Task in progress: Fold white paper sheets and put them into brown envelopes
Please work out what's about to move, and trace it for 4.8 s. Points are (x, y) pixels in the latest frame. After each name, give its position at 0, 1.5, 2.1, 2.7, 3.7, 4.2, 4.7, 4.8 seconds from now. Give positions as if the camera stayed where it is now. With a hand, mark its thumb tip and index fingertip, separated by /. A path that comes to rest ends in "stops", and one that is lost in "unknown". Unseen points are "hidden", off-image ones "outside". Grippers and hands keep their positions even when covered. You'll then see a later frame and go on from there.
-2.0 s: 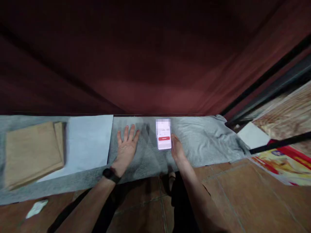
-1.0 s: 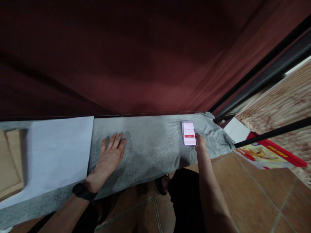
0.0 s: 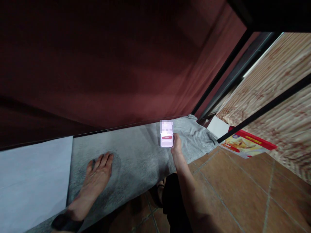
smartphone in a lilac case: (167, 133) (163, 133) (160, 133) (160, 133) (162, 133) (171, 136) (179, 139) (178, 139)
left hand: (106, 167)/(112, 157) (105, 169)/(112, 157) (105, 167)/(111, 156) (105, 167)/(112, 157) (106, 167)/(111, 157) (108, 166)/(111, 157) (89, 168)/(86, 159) (78, 170)/(66, 164)
right hand: (173, 133)/(171, 136) (170, 133)/(167, 135) (167, 133)/(165, 136) (164, 131)/(162, 135) (168, 133)/(166, 136) unknown

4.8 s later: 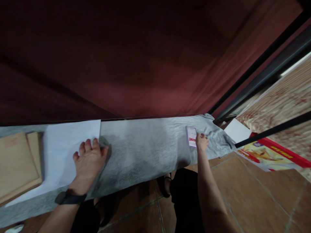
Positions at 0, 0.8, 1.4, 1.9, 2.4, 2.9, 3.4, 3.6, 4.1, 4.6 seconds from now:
white paper sheet: (69, 154) (69, 154) (76, 154) (77, 153) (90, 154) (121, 152) (138, 145) stops
left hand: (106, 147)/(97, 140) (87, 157)/(88, 160) (91, 159)/(96, 156) (94, 157)/(98, 154) (108, 156)/(111, 153) (119, 151)/(120, 149) (118, 149)/(117, 143) (123, 148)/(122, 139) (134, 151)/(133, 141) (122, 153)/(120, 144)
right hand: (198, 134)/(199, 133) (138, 148)/(133, 146) (133, 151)/(127, 151) (132, 152)/(127, 152) (129, 150)/(125, 149) (136, 143)/(136, 142) (154, 138)/(153, 134) (153, 139)/(153, 132) (144, 150)/(143, 140) (156, 148)/(153, 140)

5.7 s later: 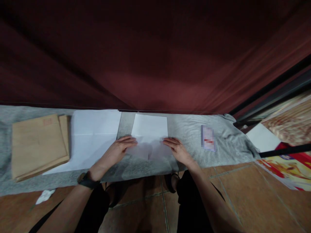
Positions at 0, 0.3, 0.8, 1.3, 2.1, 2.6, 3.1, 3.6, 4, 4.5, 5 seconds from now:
white paper sheet: (150, 137) (151, 132) (152, 129) (151, 130) (152, 133) (151, 132) (151, 130) stops
left hand: (129, 148)/(137, 145) (133, 141)/(132, 145) (135, 136)/(132, 141) (136, 137)/(136, 137) (137, 142)/(134, 147) (136, 138)/(133, 144) (136, 134)/(135, 139) (136, 130)/(134, 132) (136, 130)/(134, 131) (136, 129)/(133, 128) (152, 132)/(150, 125)
right hand: (171, 148)/(162, 143) (169, 140)/(168, 146) (169, 135)/(168, 141) (168, 136)/(167, 137) (169, 140)/(170, 147) (168, 137)/(168, 142) (167, 133)/(168, 136) (168, 130)/(171, 132) (161, 129)/(164, 124) (148, 137)/(150, 128) (152, 136)/(151, 128)

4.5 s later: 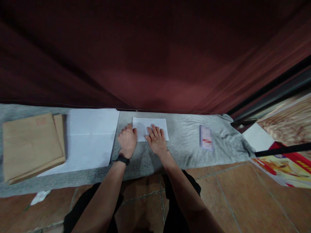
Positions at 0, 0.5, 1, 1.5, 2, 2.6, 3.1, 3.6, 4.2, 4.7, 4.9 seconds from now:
white paper sheet: (150, 129) (149, 129) (150, 130) (151, 129) (150, 129) (149, 129) (150, 129) (150, 129) (148, 139) (147, 141) (148, 142)
left hand: (134, 129)/(131, 128) (151, 132)/(148, 125) (144, 131)/(141, 123) (141, 131)/(137, 122) (148, 135)/(149, 125) (139, 131)/(135, 123) (134, 131)/(130, 124) (138, 133)/(135, 127) (135, 144)/(134, 140) (137, 138)/(134, 138) (139, 136)/(136, 128)
right hand: (146, 137)/(148, 128) (151, 136)/(149, 128) (157, 134)/(159, 126) (165, 129)/(168, 122) (145, 128)/(145, 123) (157, 130)/(160, 123) (172, 130)/(175, 125) (165, 132)/(167, 126) (150, 137)/(149, 130) (146, 141)/(148, 131) (147, 141)/(149, 131)

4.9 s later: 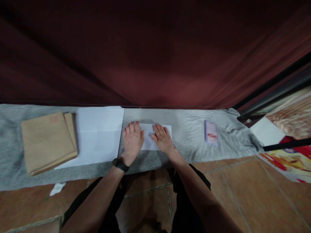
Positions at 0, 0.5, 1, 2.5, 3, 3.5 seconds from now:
left hand: (144, 131)/(141, 124) (150, 136)/(147, 126) (140, 135)/(136, 125) unknown
right hand: (152, 136)/(153, 127) (158, 135)/(158, 126) (157, 138)/(159, 128) (175, 131)/(174, 127) (152, 142)/(150, 133) (159, 139)/(157, 131)

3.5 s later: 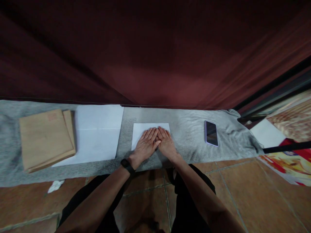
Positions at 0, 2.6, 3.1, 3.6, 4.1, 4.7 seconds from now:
left hand: (158, 142)/(157, 131) (160, 146)/(160, 135) (161, 146)/(160, 135) (157, 141)/(158, 131) (151, 137)/(152, 128) (146, 136)/(141, 126)

